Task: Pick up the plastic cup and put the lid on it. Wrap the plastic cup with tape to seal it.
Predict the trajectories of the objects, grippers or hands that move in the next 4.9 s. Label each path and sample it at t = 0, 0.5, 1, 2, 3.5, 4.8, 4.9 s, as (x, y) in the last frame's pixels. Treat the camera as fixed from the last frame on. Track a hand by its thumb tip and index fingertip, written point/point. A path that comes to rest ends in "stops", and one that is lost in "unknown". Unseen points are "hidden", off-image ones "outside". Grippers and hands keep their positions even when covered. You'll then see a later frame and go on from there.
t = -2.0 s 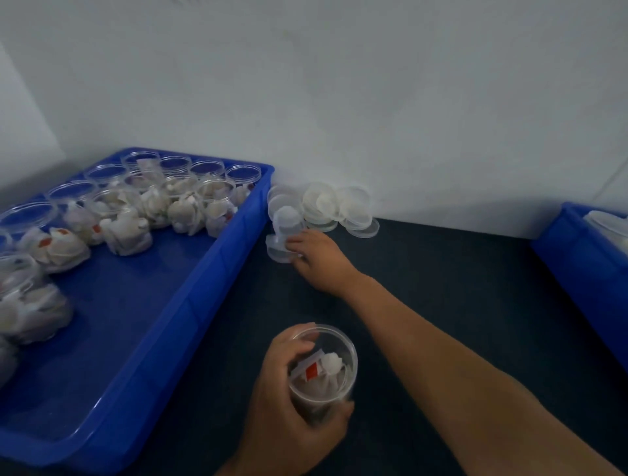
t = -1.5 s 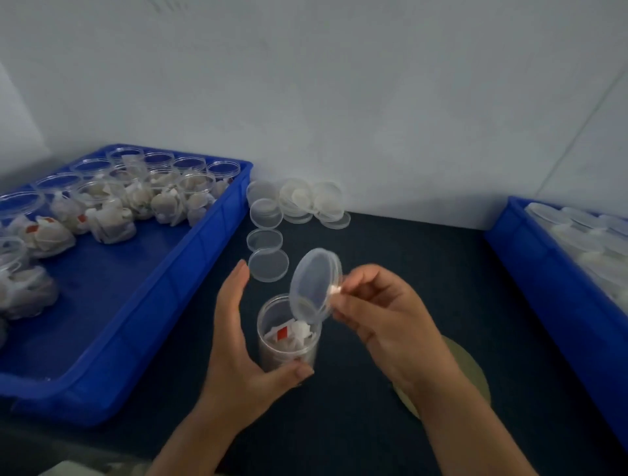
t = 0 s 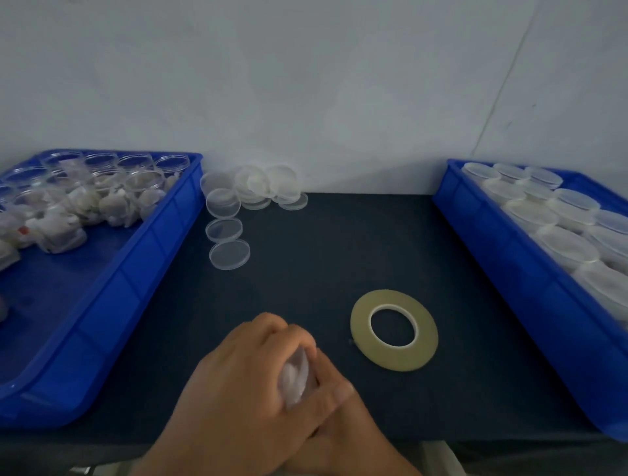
clear plastic cup of sachets: (294, 388) (299, 390) (302, 393) (302, 355) (302, 325) (308, 340) (308, 349)
yellowish tape roll: (394, 329) (394, 329) (394, 329) (394, 329) (368, 366) (370, 321) (369, 322)
round translucent lid: (287, 373) (295, 373) (303, 373) (297, 329) (301, 306) (309, 302) (310, 306)

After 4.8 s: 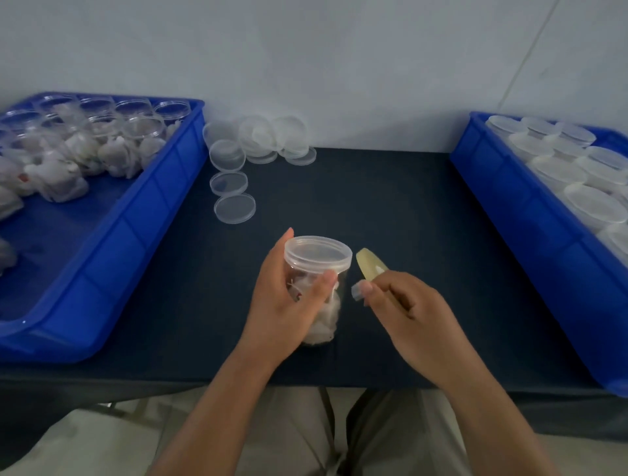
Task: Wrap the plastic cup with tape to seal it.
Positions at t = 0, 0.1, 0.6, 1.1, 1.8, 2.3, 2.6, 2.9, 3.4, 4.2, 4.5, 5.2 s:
clear plastic cup of sachets: (316, 291) (315, 298) (316, 301) (324, 310) (325, 313) (325, 313) (319, 312) (317, 321) (325, 325) (338, 306) (318, 300) (320, 332)
yellowish tape roll: (379, 275) (378, 276) (381, 267) (375, 275) (376, 280) (378, 282) (378, 283) (378, 285) (393, 288) (390, 287) (377, 302) (395, 292)
round translucent lid: (318, 252) (318, 256) (320, 257) (329, 266) (332, 271) (332, 271) (325, 269) (327, 273) (338, 271) (342, 263) (323, 253) (341, 279)
left hand: (332, 275)/(293, 225) (326, 272)/(288, 223) (329, 267)/(300, 225) (333, 270)/(316, 228) (367, 292)/(327, 254) (341, 270)/(326, 254) (337, 274)/(318, 254) (323, 270)/(321, 261) (325, 266)/(336, 263) (358, 279)/(319, 233) (319, 247)/(308, 224) (312, 250)/(336, 260)
right hand: (368, 285)/(359, 300) (370, 287)/(349, 291) (371, 270)/(367, 291) (360, 278)/(354, 297) (360, 287)/(358, 301) (361, 286)/(359, 302) (361, 283)/(356, 299) (372, 284)/(354, 291) (369, 278)/(351, 283) (358, 277)/(352, 266) (362, 297)/(364, 251) (372, 293)/(355, 276)

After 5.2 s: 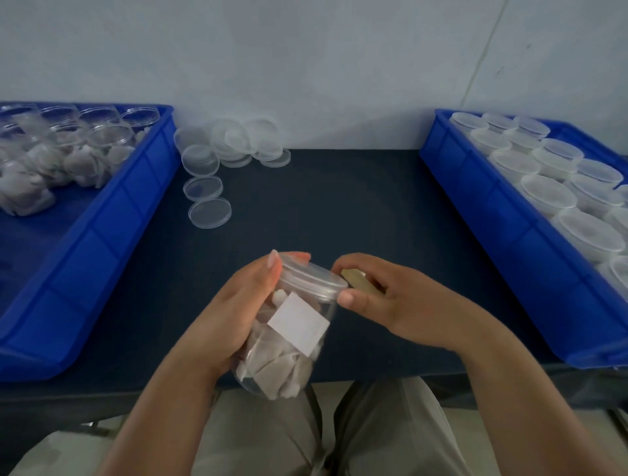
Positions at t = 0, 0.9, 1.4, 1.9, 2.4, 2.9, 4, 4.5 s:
clear plastic cup of sachets: (291, 327) (309, 312) (281, 308) (290, 340) (294, 356) (306, 332) (283, 332) (289, 336)
yellowish tape roll: (363, 285) (361, 287) (341, 300) (364, 275) (347, 289) (360, 287) (361, 308) (358, 298)
round translucent lid: (310, 275) (315, 270) (285, 262) (302, 282) (312, 298) (311, 286) (291, 281) (297, 287)
left hand: (279, 248)/(307, 258) (330, 285)/(318, 258) (282, 254)/(294, 259) (269, 260)/(313, 284) (280, 264)/(335, 289) (327, 301)/(305, 266) (290, 293)/(285, 269) (286, 283)/(306, 272)
right hand: (338, 285)/(326, 271) (323, 283)/(319, 270) (346, 294)/(330, 286) (345, 298)/(331, 262) (328, 318)/(306, 279) (327, 306)/(329, 277) (343, 320)/(333, 288) (336, 306)/(329, 301)

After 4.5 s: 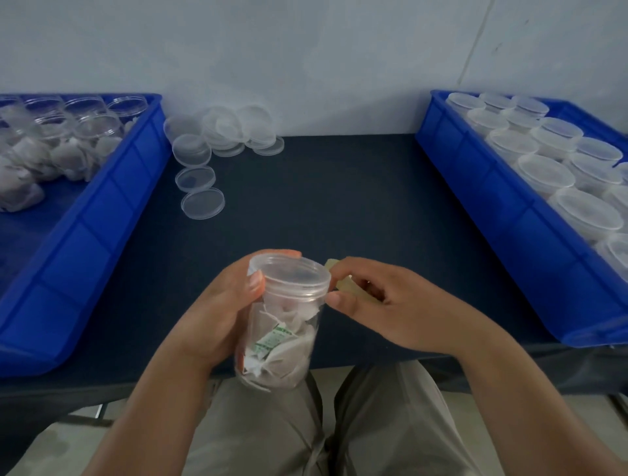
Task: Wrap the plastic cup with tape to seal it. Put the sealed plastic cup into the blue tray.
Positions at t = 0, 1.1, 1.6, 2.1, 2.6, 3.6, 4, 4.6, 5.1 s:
clear plastic cup of sachets: (282, 323) (276, 312) (207, 340) (235, 294) (263, 307) (286, 327) (341, 285) hidden hidden
yellowish tape roll: (351, 284) (344, 276) (404, 228) (378, 259) (370, 263) stops
round translucent lid: (289, 274) (280, 268) (192, 281) (224, 245) (258, 257) (293, 278) (345, 261) hidden hidden
left hand: (276, 270)/(299, 259) (311, 296)/(279, 235) (244, 296)/(248, 254) (235, 257)/(223, 223) (269, 266)/(259, 231) (287, 272)/(302, 229) unknown
right hand: (328, 292)/(322, 287) (324, 294)/(314, 302) (388, 253)/(377, 256) (342, 276)/(330, 258) (299, 275)/(297, 237) (317, 309)/(307, 261) (341, 298)/(326, 202) unknown

